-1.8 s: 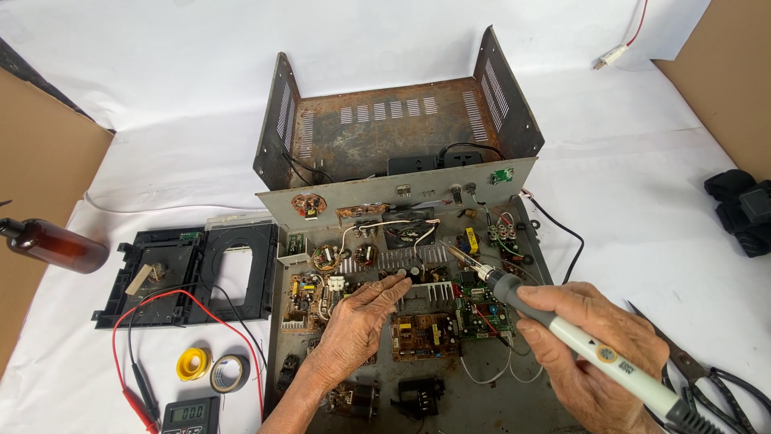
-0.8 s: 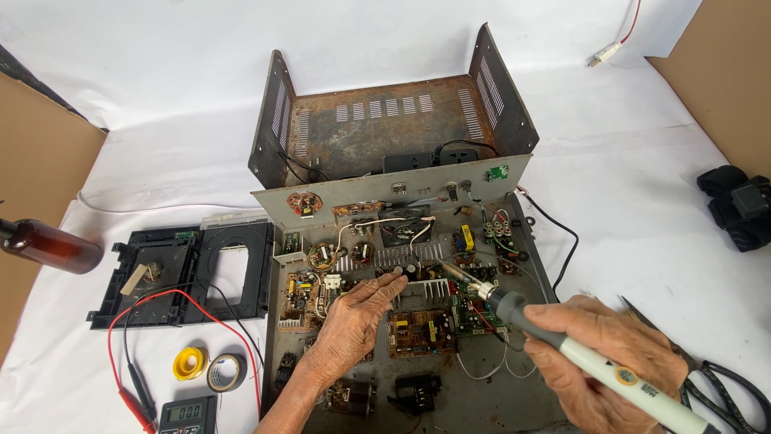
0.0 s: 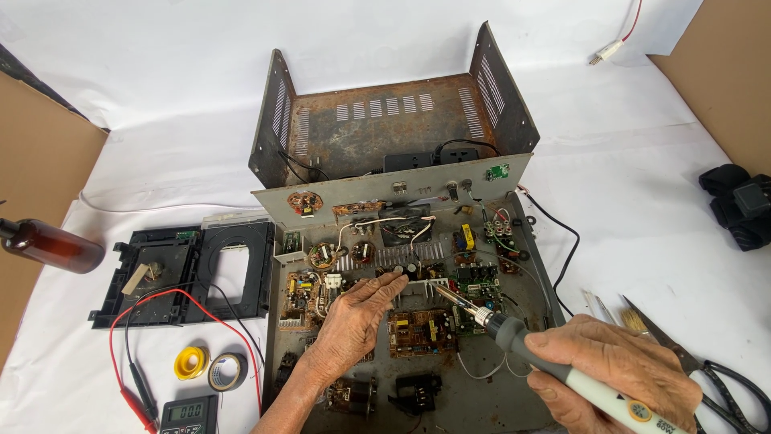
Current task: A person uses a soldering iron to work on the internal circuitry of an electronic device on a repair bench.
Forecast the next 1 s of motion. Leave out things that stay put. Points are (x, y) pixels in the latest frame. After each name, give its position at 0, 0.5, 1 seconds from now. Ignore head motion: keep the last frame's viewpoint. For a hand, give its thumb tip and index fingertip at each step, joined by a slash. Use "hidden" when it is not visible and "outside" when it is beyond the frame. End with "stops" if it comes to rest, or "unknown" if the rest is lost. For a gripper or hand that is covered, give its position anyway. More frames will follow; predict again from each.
white and grey soldering iron: (572, 377) (569, 386) (583, 389)
left hand: (387, 309)/(401, 279) (386, 308)/(403, 277) (362, 325)/(371, 290)
right hand: (535, 363)/(538, 329) (530, 370)/(532, 334) (544, 376)/(546, 336)

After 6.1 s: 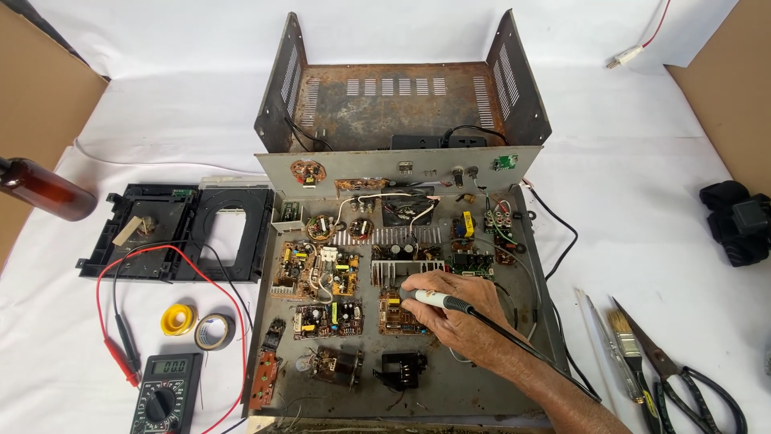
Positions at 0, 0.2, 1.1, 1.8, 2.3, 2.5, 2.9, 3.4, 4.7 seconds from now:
white and grey soldering iron: (424, 297) (423, 296) (407, 316) (441, 287) (411, 307) (410, 298) (428, 293) (431, 292) (421, 273)
right hand: (407, 302)/(401, 286) (406, 303)/(400, 287) (390, 306)/(393, 296) (409, 291)/(407, 283) (400, 310)/(407, 295) (412, 319)/(410, 299) (409, 306)/(411, 287) (407, 305)/(411, 295) (398, 282)/(415, 284)

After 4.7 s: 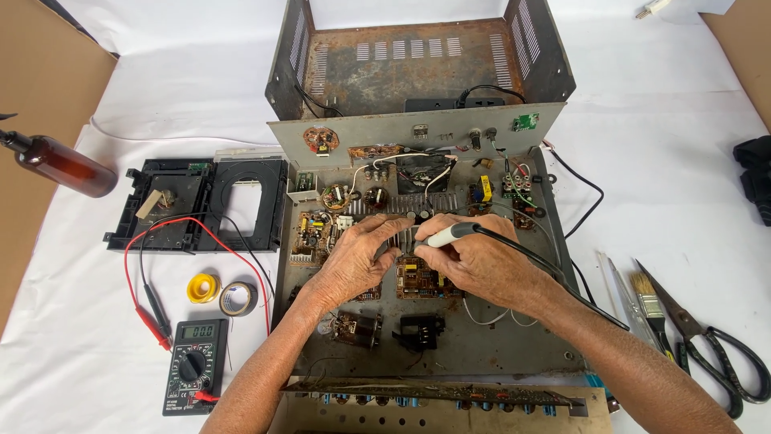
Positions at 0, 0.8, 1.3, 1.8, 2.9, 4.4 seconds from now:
white and grey soldering iron: (438, 239) (445, 246) (447, 245) (468, 248) (467, 254) (483, 250)
left hand: (403, 247)/(415, 218) (407, 248)/(420, 229) (406, 248)/(421, 230) (405, 254)/(419, 230) (388, 277)/(395, 271) (399, 300)/(406, 265)
right hand: (416, 247)/(432, 250) (425, 254)/(446, 264) (431, 259)/(442, 258) (441, 270)/(459, 267) (444, 269)/(453, 254) (461, 254)/(466, 252)

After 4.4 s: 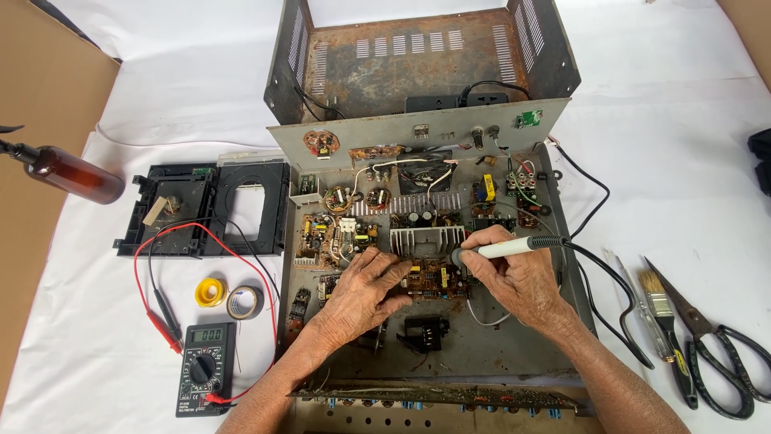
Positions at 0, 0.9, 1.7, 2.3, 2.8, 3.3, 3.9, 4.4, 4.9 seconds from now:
white and grey soldering iron: (488, 251) (483, 254) (484, 258) (484, 257) (484, 257) (497, 257) (513, 254) (503, 257) (506, 251)
right hand: (466, 255)/(471, 252) (459, 260)/(473, 252) (461, 257)/(465, 249) (463, 257)/(467, 250) (464, 259)/(467, 253) (472, 255)/(476, 251) (491, 255)/(494, 253) (481, 265)/(485, 259) (485, 257)/(490, 255)

